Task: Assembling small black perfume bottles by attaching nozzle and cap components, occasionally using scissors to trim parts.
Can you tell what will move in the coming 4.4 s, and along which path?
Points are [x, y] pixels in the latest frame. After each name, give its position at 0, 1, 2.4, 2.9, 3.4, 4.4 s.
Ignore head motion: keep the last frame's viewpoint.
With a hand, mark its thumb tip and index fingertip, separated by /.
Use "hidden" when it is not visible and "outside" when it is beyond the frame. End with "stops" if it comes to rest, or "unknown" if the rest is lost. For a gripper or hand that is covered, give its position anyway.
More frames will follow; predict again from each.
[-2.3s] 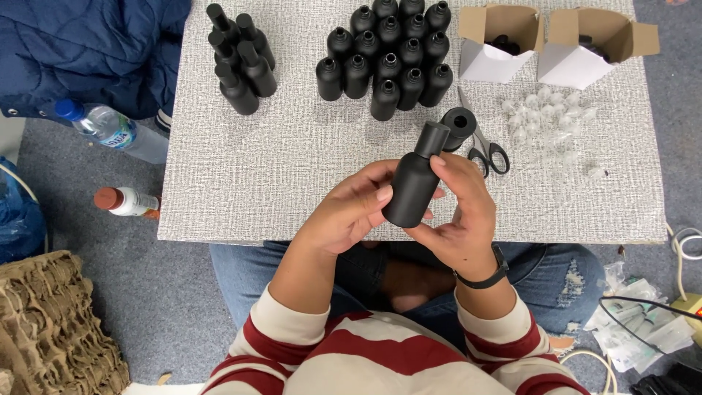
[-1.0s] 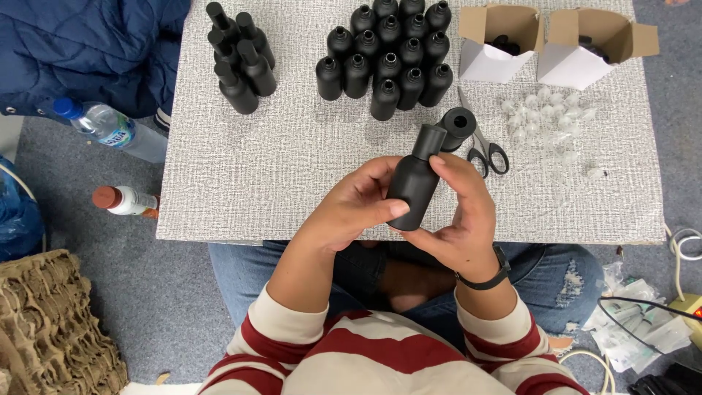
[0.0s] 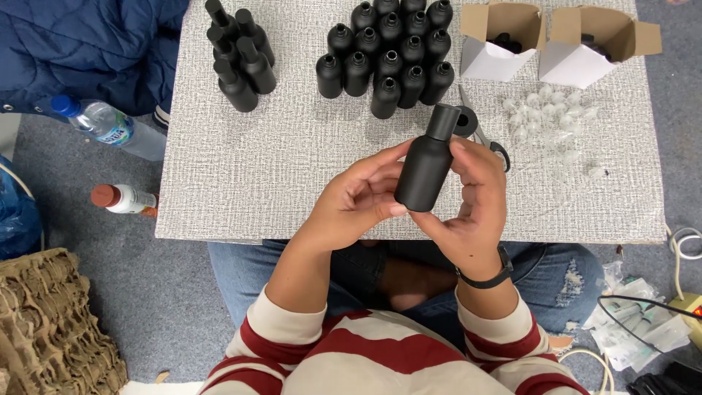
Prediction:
capped black perfume bottle: [426, 165] [420, 165] [407, 182] [403, 175] [412, 176] [406, 171]
left hand: [406, 207]/[408, 145] [390, 201]/[399, 163] [415, 152]/[414, 134] [399, 132]/[414, 120] [411, 159]/[421, 134] [406, 184]/[413, 132]
right hand: [410, 196]/[461, 144] [427, 200]/[448, 138] [400, 203]/[416, 174] [430, 185]/[390, 176] [432, 198]/[416, 168] [435, 187]/[397, 177]

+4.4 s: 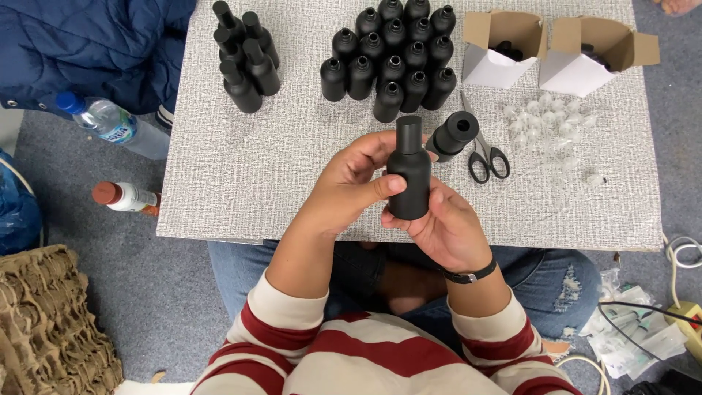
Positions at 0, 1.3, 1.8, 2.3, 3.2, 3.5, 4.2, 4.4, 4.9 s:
capped black perfume bottle: [408, 173] [403, 169] [378, 165] [385, 150] [399, 142] [401, 139] [396, 151] [399, 150] [401, 161]
left hand: [408, 185]/[416, 135] [400, 191]/[401, 145] [367, 166]/[372, 133] [372, 165]/[369, 129] [387, 164]/[382, 118] [387, 159]/[386, 123] [370, 160]/[390, 131] [370, 156]/[397, 137] [384, 167]/[398, 153]
right hand: [436, 190]/[399, 179] [418, 198]/[403, 167] [396, 202]/[396, 162] [377, 197]/[412, 151] [411, 178]/[428, 155] [417, 181]/[429, 154] [392, 184]/[428, 136] [382, 195]/[457, 94] [381, 201]/[454, 89]

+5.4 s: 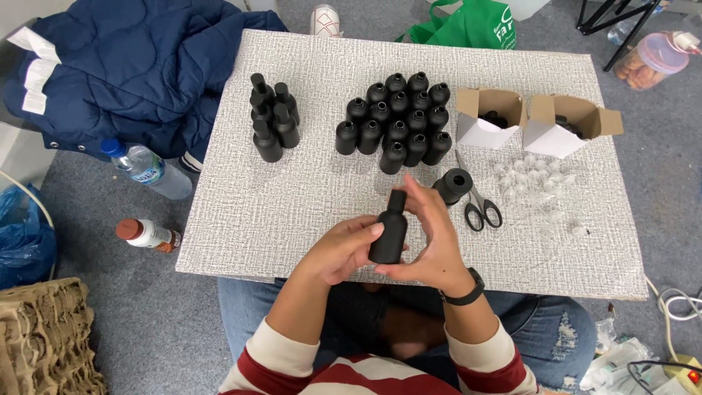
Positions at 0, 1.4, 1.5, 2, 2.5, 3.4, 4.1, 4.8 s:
capped black perfume bottle: [389, 232] [292, 158] [287, 155] [286, 149] stops
left hand: [380, 226]/[394, 227] [303, 174]/[292, 188] [299, 171]/[292, 187] [301, 162]/[291, 172] [299, 167]/[279, 160] [299, 165]/[278, 162] [325, 184]/[313, 177] [416, 215]/[408, 192]
right hand: [373, 270]/[411, 176] [352, 256]/[354, 223] [352, 256]/[354, 222] [352, 255]/[354, 223] [353, 253]/[354, 223] [375, 246]/[372, 226] [618, 245]/[624, 228] [561, 229]/[568, 214]

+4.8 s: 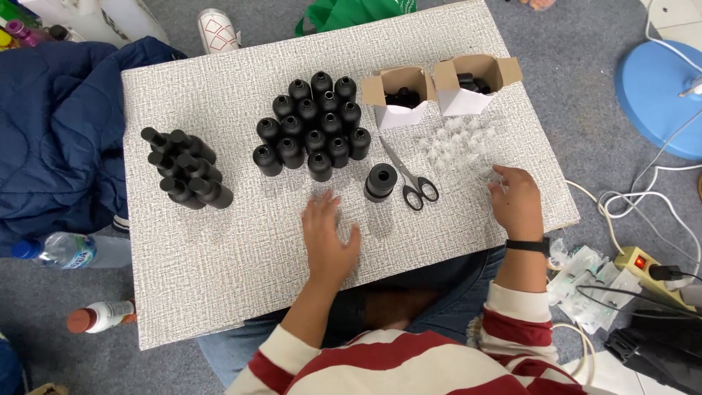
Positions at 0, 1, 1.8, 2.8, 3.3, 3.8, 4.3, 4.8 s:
white spray nozzle with clear tube: hidden hidden hidden hidden [450, 162] [379, 180] [281, 206] [264, 248]
left hand: [353, 223]/[340, 202] [361, 226]/[343, 198] [360, 227]/[342, 197] [359, 226]/[342, 201] [359, 227]/[342, 200] [346, 227]/[345, 199] [303, 211]/[307, 205] [353, 238]/[352, 227]
right hand: [493, 184]/[495, 168] [503, 176]/[504, 169] [531, 169]/[526, 165] [435, 173]/[441, 174] [477, 158]/[476, 159] [403, 222]/[398, 219] [368, 245]/[360, 240] [368, 244]/[365, 237]

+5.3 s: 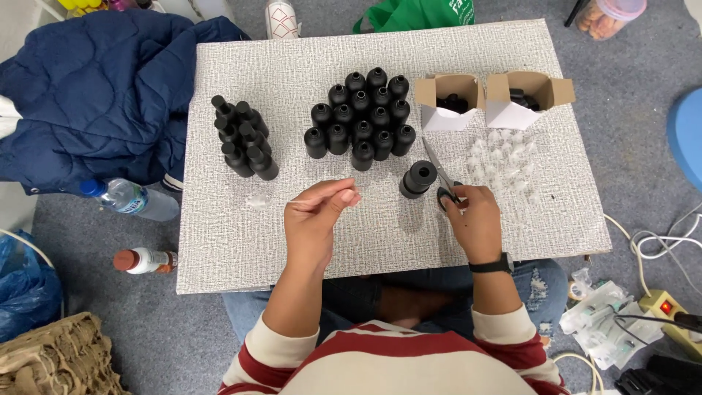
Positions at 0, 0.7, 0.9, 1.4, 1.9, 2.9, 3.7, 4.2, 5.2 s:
black-handled scissors: [444, 180] [445, 179] [459, 180] [483, 207] [469, 187] [435, 202] [424, 204] [422, 210] [399, 219]
left hand: [352, 192]/[351, 180] [346, 187]/[345, 173] [341, 182]/[341, 171] [352, 177]/[348, 166] [375, 194]/[371, 183] [393, 217]/[390, 209] [374, 191]/[379, 185] [379, 195]/[380, 185] [389, 203]/[387, 191]
right hand: [450, 200]/[456, 191] [453, 201]/[466, 199] [464, 197]/[469, 196] [440, 226]/[445, 216] [409, 190]/[427, 191] [396, 210]/[408, 210] [405, 228]/[387, 222] [401, 240]/[393, 213] [383, 251]/[397, 241]

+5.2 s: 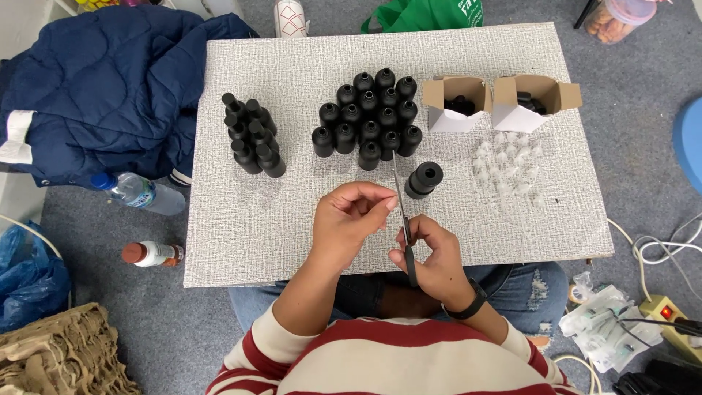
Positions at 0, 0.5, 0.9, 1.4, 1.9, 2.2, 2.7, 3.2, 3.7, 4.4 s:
black-handled scissors: [404, 219] [406, 222] [406, 222] [406, 223] [408, 224] [411, 225] [440, 226] [451, 226] [457, 224] [463, 213]
left hand: [395, 204]/[393, 192] [397, 206]/[395, 197] [396, 209]/[396, 199] [394, 208]/[395, 198] [397, 209]/[399, 201] [397, 210]/[401, 204] [433, 212]/[437, 207] [446, 210]/[450, 204] [459, 210]/[459, 203] [443, 202]/[445, 194]
right hand: [388, 251]/[401, 241] [390, 252]/[403, 244] [391, 252]/[404, 245] [390, 251]/[403, 248] [393, 248]/[406, 252] [398, 248]/[412, 254] [424, 244]/[431, 256] [435, 239]/[439, 258] [442, 236]/[443, 259] [449, 224]/[453, 241]

